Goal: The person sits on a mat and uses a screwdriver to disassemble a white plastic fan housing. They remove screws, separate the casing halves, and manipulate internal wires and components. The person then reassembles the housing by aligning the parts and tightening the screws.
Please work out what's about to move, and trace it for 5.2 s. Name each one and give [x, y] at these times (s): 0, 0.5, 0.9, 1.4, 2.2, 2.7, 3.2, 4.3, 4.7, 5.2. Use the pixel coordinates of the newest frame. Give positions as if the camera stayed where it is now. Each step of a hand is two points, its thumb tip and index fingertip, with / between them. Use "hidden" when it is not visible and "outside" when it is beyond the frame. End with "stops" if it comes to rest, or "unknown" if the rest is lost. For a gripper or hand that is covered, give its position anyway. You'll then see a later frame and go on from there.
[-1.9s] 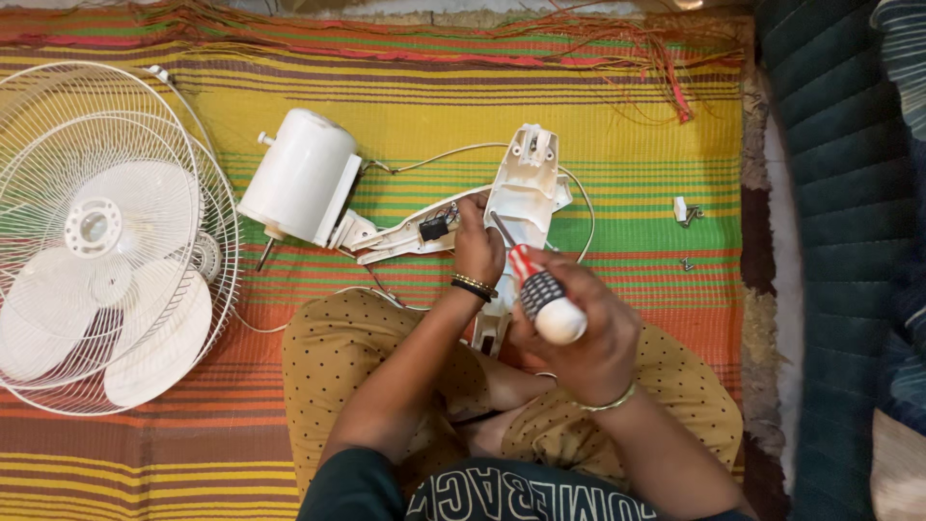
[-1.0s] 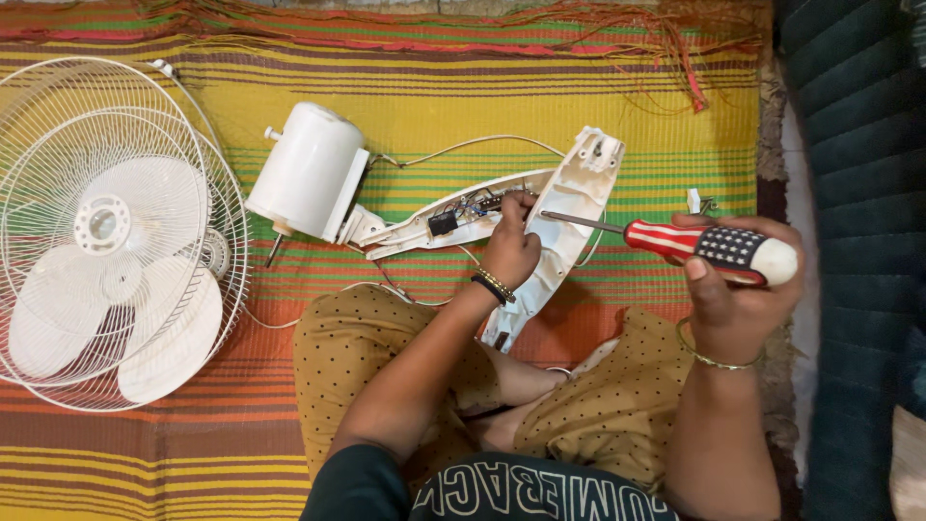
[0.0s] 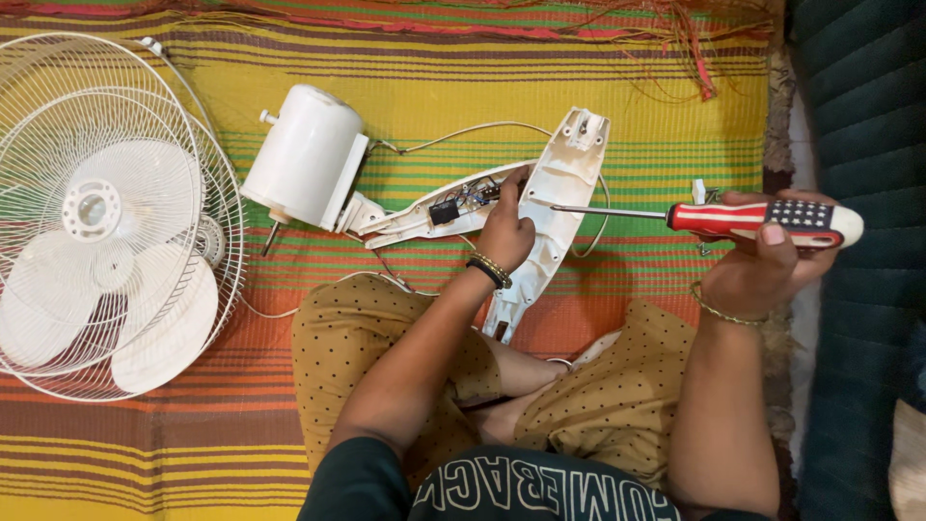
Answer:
flag-patterned screwdriver: [702, 219] [710, 203] [708, 188] [650, 193] [689, 144] [614, 179] [600, 183] [529, 231] [598, 195] [557, 221]
long white plastic housing cover: [550, 217] [549, 218] [516, 207] [476, 229] [505, 261] [507, 271] [473, 229] [479, 151] [452, 129] [491, 97]
left hand: [522, 220]/[520, 168] [520, 210]/[525, 170] [506, 188]/[500, 167] [498, 198]/[516, 199] [534, 231]/[573, 258] [496, 228]/[529, 254] [511, 222]/[540, 252] [473, 185]/[471, 179] [424, 162]/[418, 156] [441, 158]/[443, 146]
right hand: [775, 224]/[795, 195] [801, 210]/[798, 182] [789, 190]/[756, 193] [729, 194]/[684, 180] [697, 196]/[746, 175] [641, 197]/[666, 166] [634, 207]/[664, 182] [534, 255]/[557, 227] [639, 223]/[668, 194] [580, 264]/[617, 232]

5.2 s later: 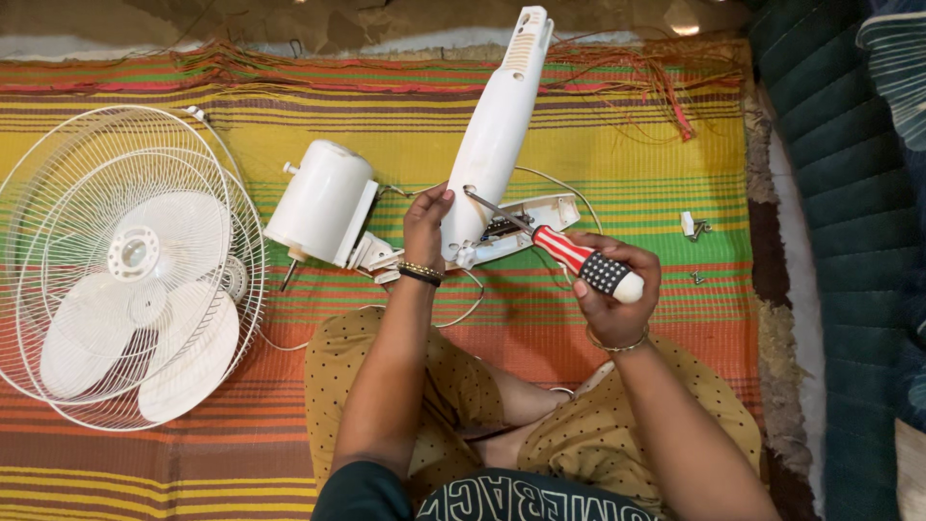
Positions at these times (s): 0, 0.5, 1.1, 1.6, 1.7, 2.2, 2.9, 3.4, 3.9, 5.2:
flag-patterned screwdriver: [554, 243] [559, 248] [545, 226] [525, 235] [526, 236] [511, 230] [511, 244] [510, 247] [512, 250] [504, 257]
long white plastic housing cover: [493, 140] [507, 131] [474, 119] [463, 116] [461, 117] [441, 114] [450, 128] [458, 130] [464, 124] [455, 146]
left hand: [449, 195]/[451, 184] [455, 193]/[458, 183] [435, 189]/[434, 177] [413, 183]/[406, 175] [412, 180]/[405, 173] [396, 175]/[391, 168] [396, 176]/[396, 172] [407, 181]/[399, 174] stops
right hand: [577, 283]/[610, 252] [578, 289]/[615, 259] [584, 243]/[603, 245] [576, 247]/[563, 261] [573, 252]/[560, 251] [541, 267]/[555, 223] [538, 268]/[534, 251] [525, 276]/[533, 246] [525, 276]/[535, 244] [554, 254]/[535, 247]

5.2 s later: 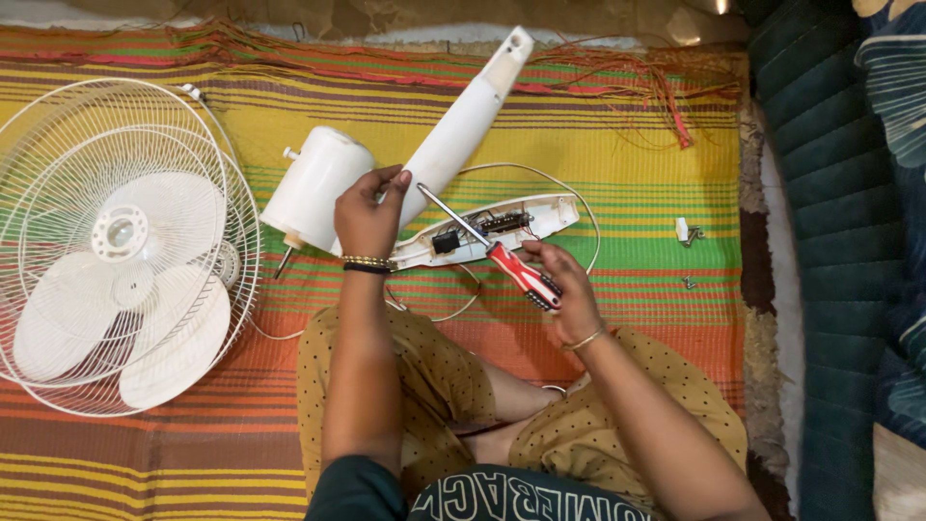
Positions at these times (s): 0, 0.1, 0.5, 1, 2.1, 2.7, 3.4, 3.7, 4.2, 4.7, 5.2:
flag-patterned screwdriver: [498, 253] [505, 254] [501, 255] [509, 253] [510, 265] [532, 259] hidden hidden hidden [576, 277] [540, 260]
long white plastic housing cover: [451, 140] [462, 134] [471, 136] [470, 138] [476, 158] [490, 131] [720, 280] [727, 291] [716, 253] [620, 171] [486, 126]
left hand: [407, 174]/[396, 169] [409, 175]/[401, 169] [408, 179]/[404, 176] [419, 177]/[414, 174] [426, 185]/[419, 184] [451, 200]/[429, 175] [574, 350]/[582, 361] [582, 355]/[576, 368] [550, 334]/[566, 333] [534, 275]/[514, 249] [447, 199]/[446, 203]
right hand: [548, 251]/[528, 244] [564, 243]/[528, 250] [522, 272]/[525, 264] [568, 235]/[525, 249] [522, 282]/[520, 259] [572, 242]/[546, 249] [607, 258]/[582, 257] [605, 263]/[582, 259] [605, 245]/[589, 235] [588, 234]/[571, 252] [610, 290]/[553, 228]

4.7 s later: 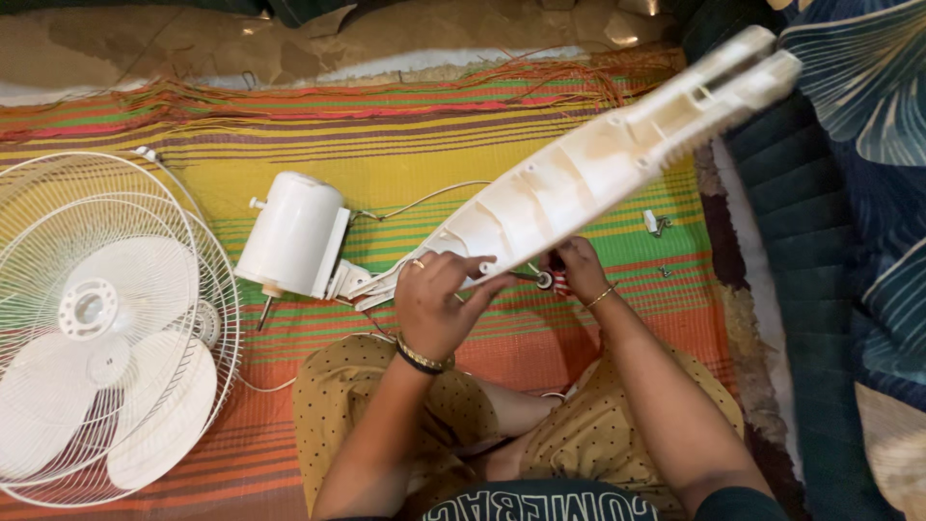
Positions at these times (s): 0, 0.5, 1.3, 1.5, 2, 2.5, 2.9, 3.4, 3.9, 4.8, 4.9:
flag-patterned screwdriver: [553, 279] [516, 269] [546, 259] [536, 266] [518, 279] [509, 269] [555, 246] [608, 267] hidden hidden hidden
long white plastic housing cover: [579, 177] [445, 145] [470, 160] [462, 156] [455, 140] [445, 138] [456, 131] [608, 177] [595, 173] [652, 204] [679, 225]
left hand: [512, 286]/[488, 263] [417, 221]/[416, 224] [425, 225]/[436, 225] [416, 222]/[429, 226] [408, 217]/[423, 220] [405, 213]/[413, 210] [441, 252]/[429, 246] [520, 331]/[514, 297] [515, 313]/[511, 279] [564, 342]/[566, 296] [577, 351]/[580, 306]
right hand: [558, 236]/[544, 255] [586, 290]/[524, 236] [610, 276]/[613, 255] [593, 287]/[595, 266] [533, 326]/[560, 290] [544, 313]/[549, 273] [588, 268]/[596, 237] [637, 253]/[606, 233] [602, 253]/[588, 221] [613, 232]/[586, 229] [618, 233]/[590, 233]

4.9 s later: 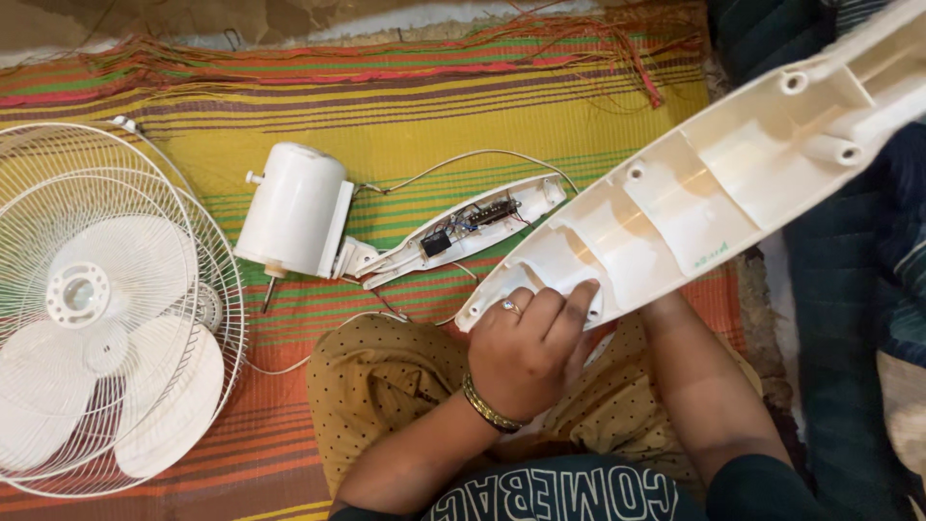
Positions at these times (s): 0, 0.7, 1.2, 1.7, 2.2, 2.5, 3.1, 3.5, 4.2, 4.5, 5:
flag-patterned screwdriver: hidden [588, 213] hidden hidden hidden hidden hidden hidden [575, 201] [606, 193] [575, 206]
long white plastic housing cover: [702, 191] [734, 213] [696, 185] [670, 169] [636, 159] [677, 201] [633, 162] [624, 156] [491, 109] [466, 112] [460, 133]
left hand: [586, 327]/[591, 281] [591, 332]/[607, 287] [582, 326]/[589, 276] [570, 316]/[576, 269] [536, 308]/[537, 269] [539, 330]/[549, 288] [538, 319]/[537, 274] [537, 315]/[534, 270] [495, 239]/[480, 223] [466, 210]/[474, 209] [435, 191]/[464, 191]
right hand: [618, 195]/[588, 194] [629, 195]/[595, 204] [628, 197]/[594, 201] [619, 185]/[587, 186] [620, 187]/[593, 184] [614, 194]/[588, 186] [586, 204]/[561, 191] [579, 207]/[555, 190] [573, 209]/[584, 184] [648, 187]/[638, 181] [674, 210]/[668, 169]

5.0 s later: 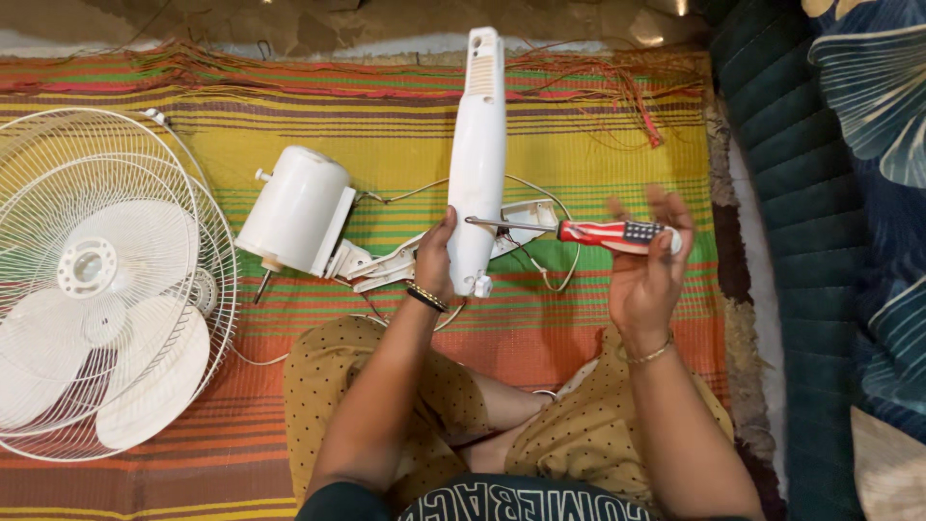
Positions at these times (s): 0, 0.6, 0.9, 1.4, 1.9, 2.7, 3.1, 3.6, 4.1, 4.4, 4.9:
flag-patterned screwdriver: [574, 232] [530, 232] [523, 229] [507, 260] [517, 242] [650, 189] [755, 215] [757, 271] [750, 300] [747, 297] [694, 257]
long white plastic housing cover: [477, 159] [446, 144] [430, 132] [444, 136] [413, 139] [418, 148] [402, 165] [403, 167] [403, 161] [404, 161] [396, 163]
left hand: [449, 209]/[477, 213] [412, 188]/[436, 196] [397, 189]/[418, 193] [399, 191]/[413, 203] [377, 186]/[399, 190] [406, 194]/[410, 183] [403, 194]/[402, 188] [387, 197]/[395, 193] [379, 190]/[397, 178] [377, 191]/[396, 179] [362, 190]/[391, 175]
right hand: [666, 242]/[664, 205] [591, 267]/[575, 244] [602, 247]/[585, 221] [522, 294]/[527, 261] [537, 271]/[548, 241] [644, 209]/[641, 211] [763, 240]/[796, 240] [773, 288]/[801, 278] [763, 316]/[789, 303] [759, 314]/[786, 302] [698, 278]/[732, 264]

